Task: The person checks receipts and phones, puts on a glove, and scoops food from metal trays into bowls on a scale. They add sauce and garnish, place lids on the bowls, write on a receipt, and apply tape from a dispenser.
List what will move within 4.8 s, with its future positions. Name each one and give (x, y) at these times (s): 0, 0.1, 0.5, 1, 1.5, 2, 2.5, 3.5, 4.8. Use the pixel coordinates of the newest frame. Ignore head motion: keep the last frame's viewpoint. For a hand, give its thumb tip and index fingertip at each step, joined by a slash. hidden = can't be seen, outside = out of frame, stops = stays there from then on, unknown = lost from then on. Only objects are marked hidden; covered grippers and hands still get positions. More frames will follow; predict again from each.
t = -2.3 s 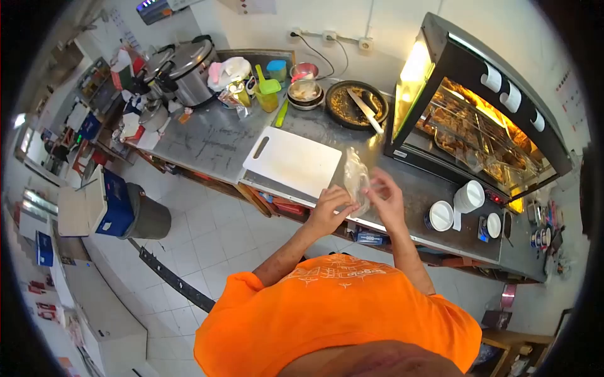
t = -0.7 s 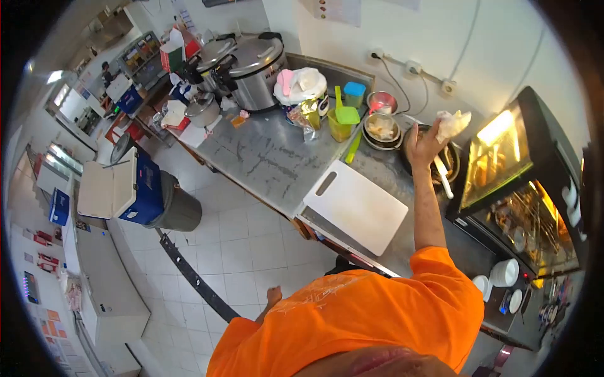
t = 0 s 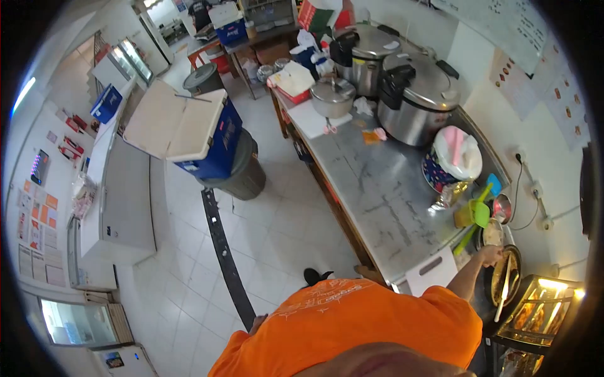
left hand: (274, 311)/(268, 307) (263, 282)/(261, 284) (284, 147)/(283, 147) (326, 54)/(324, 50) (319, 54)/(320, 56) (313, 44)/(315, 44) (302, 20)/(306, 21) (327, 144)/(342, 150) outside
right hand: (502, 248)/(500, 253) (502, 231)/(500, 231) (432, 109)/(429, 108) (299, 74)/(300, 74) (320, 47)/(324, 45) (314, 49)/(318, 46) (322, 60)/(326, 61) (344, 155)/(347, 162) outside

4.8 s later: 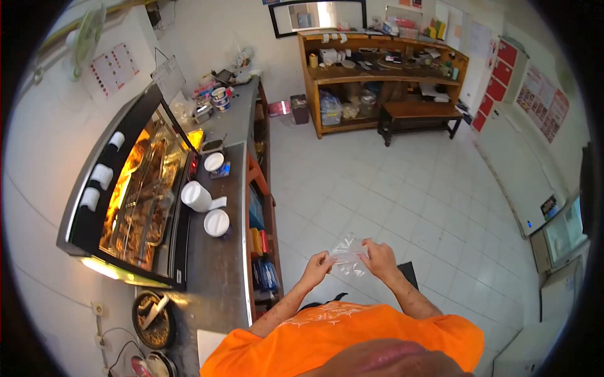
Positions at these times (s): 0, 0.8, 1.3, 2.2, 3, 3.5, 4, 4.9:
round clear plastic container: (348, 64) (348, 64) (348, 64) (347, 68) (335, 62) stops
small clear plastic packets: hidden hidden (336, 43) (325, 62) (331, 60) stops
long white receipt: hidden hidden hidden hidden hidden hidden (350, 55) (362, 39)
left hand: (337, 260)/(329, 269) (384, 118)/(384, 119) (372, 83)/(372, 84) (323, 71)/(319, 73) (331, 61)/(331, 63) (323, 67)/(326, 71) (342, 75)/(343, 79) (361, 37)/(361, 38)
right hand: (360, 254)/(360, 252) (396, 111)/(385, 113) (381, 76)/(379, 83) (353, 73)/(350, 77) (341, 66)/(344, 70) (348, 53)/(348, 54) (351, 56)/(350, 56) (363, 43)/(363, 44)

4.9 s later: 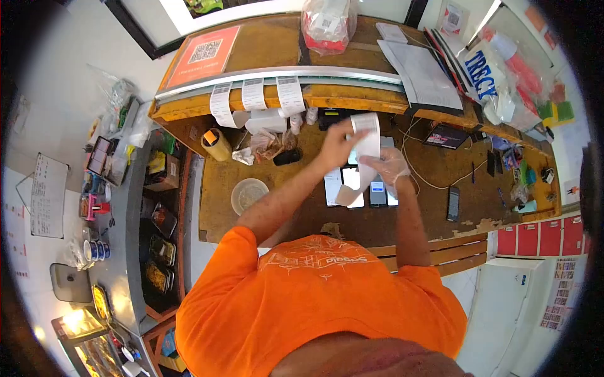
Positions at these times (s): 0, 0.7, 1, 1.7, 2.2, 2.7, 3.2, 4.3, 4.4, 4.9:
long white receipt: (366, 138) (337, 81) (335, 79) (334, 99) (330, 108) (328, 121) (331, 120) (317, 95) stops
short white receipt: (350, 193) hidden hidden hidden (322, 151) (321, 165) (322, 182) (387, 242) (387, 241) (380, 237)
left hand: (365, 134)/(368, 129) (352, 123)/(348, 94) (352, 117)/(347, 94) (334, 149)/(341, 139) (320, 93)/(329, 78) (331, 103)/(331, 82) (335, 100)/(329, 79) (352, 187)/(329, 172) (341, 181)/(317, 171) (349, 201)/(326, 180)
right hand: (362, 160)/(362, 157) (341, 115)/(340, 117) (316, 139)/(318, 130) (334, 129)/(332, 127) (331, 140)/(333, 140) (327, 158)/(327, 155) (327, 185)/(325, 178) (389, 244)/(391, 239) (388, 244)/(389, 239) (381, 240)/(383, 236)

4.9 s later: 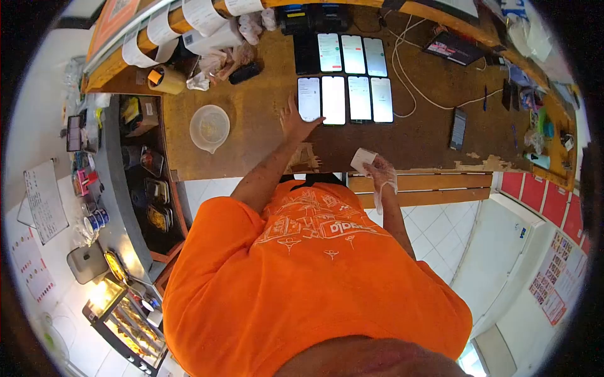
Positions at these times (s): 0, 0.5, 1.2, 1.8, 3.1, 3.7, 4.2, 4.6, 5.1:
short white receipt: (363, 160) (335, 147) (178, 293) (162, 331) (124, 355) stops
left hand: (322, 117)/(292, 93) (309, 137)/(318, 138) (167, 298)/(165, 286) (159, 334)/(158, 332) (122, 351)/(123, 355) (131, 359)/(131, 364) (129, 355)/(129, 360) (173, 332)/(177, 336) (173, 332)/(177, 337)
right hand: (364, 165)/(367, 159) (340, 149)/(342, 141) (185, 293)/(190, 293) (161, 310)/(162, 309) (145, 319)/(146, 318) (148, 315)/(149, 314) (154, 316)/(154, 312) (144, 316)/(140, 312) (119, 310)/(114, 305)

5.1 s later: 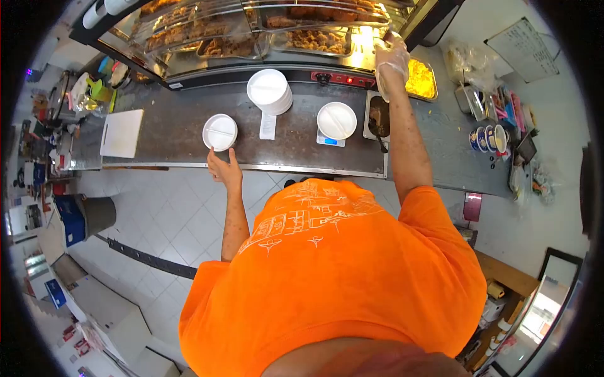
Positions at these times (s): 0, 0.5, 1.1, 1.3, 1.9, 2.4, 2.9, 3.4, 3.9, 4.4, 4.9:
sliding glass door: (326, 33) (221, 32) stops
metal tray of fried chicken pieces: (311, 41) (321, 41) (325, 60) (330, 56) stops
small rectangular steel lid: hidden hidden (342, 40) (344, 40) (379, 92) (441, 118) (425, 196) (401, 207) (428, 171) hidden hidden
left hand: (232, 150)/(211, 149) (263, 149)/(244, 141) (247, 166)/(230, 163) (248, 158)/(231, 154) (247, 162)/(232, 156) (265, 153)/(250, 145) (304, 130)/(303, 124) (400, 134)/(399, 130) (393, 135)/(392, 131) (386, 135)/(384, 132) (386, 132)/(383, 129)
right hand: (378, 44)/(394, 39) (354, 56)/(356, 58) (371, 76)/(372, 78) (351, 53)/(351, 50) (391, 95)/(395, 102) (445, 122)/(445, 123) (426, 200)/(425, 202) (402, 211)/(398, 211) (422, 172)/(420, 173) (440, 172)/(442, 173) (389, 225)/(391, 226)

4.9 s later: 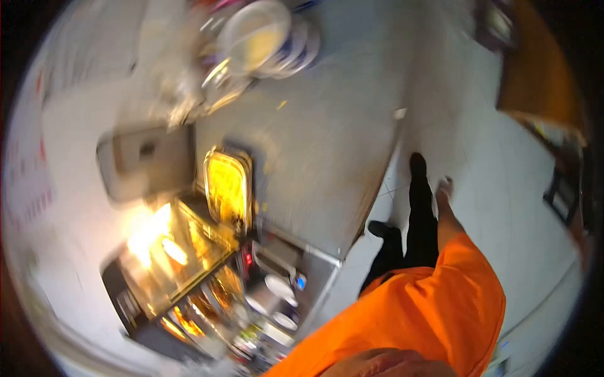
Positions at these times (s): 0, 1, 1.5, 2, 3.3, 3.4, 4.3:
small steel pan of dark sauce: (276, 256) (276, 256) (273, 258) (274, 265) (271, 272) stops
left hand: (297, 225)/(296, 220) (298, 314)/(300, 306) (288, 279)/(292, 272) (291, 281)/(293, 278) (292, 282)/(295, 280) (291, 283)/(294, 281) (298, 282)/(301, 278)
right hand: (441, 181)/(444, 174) (277, 293)/(275, 286) (271, 290)/(276, 281) (270, 294)/(267, 291) (280, 291)/(277, 290) (285, 289)/(283, 289) (297, 294)/(293, 293)

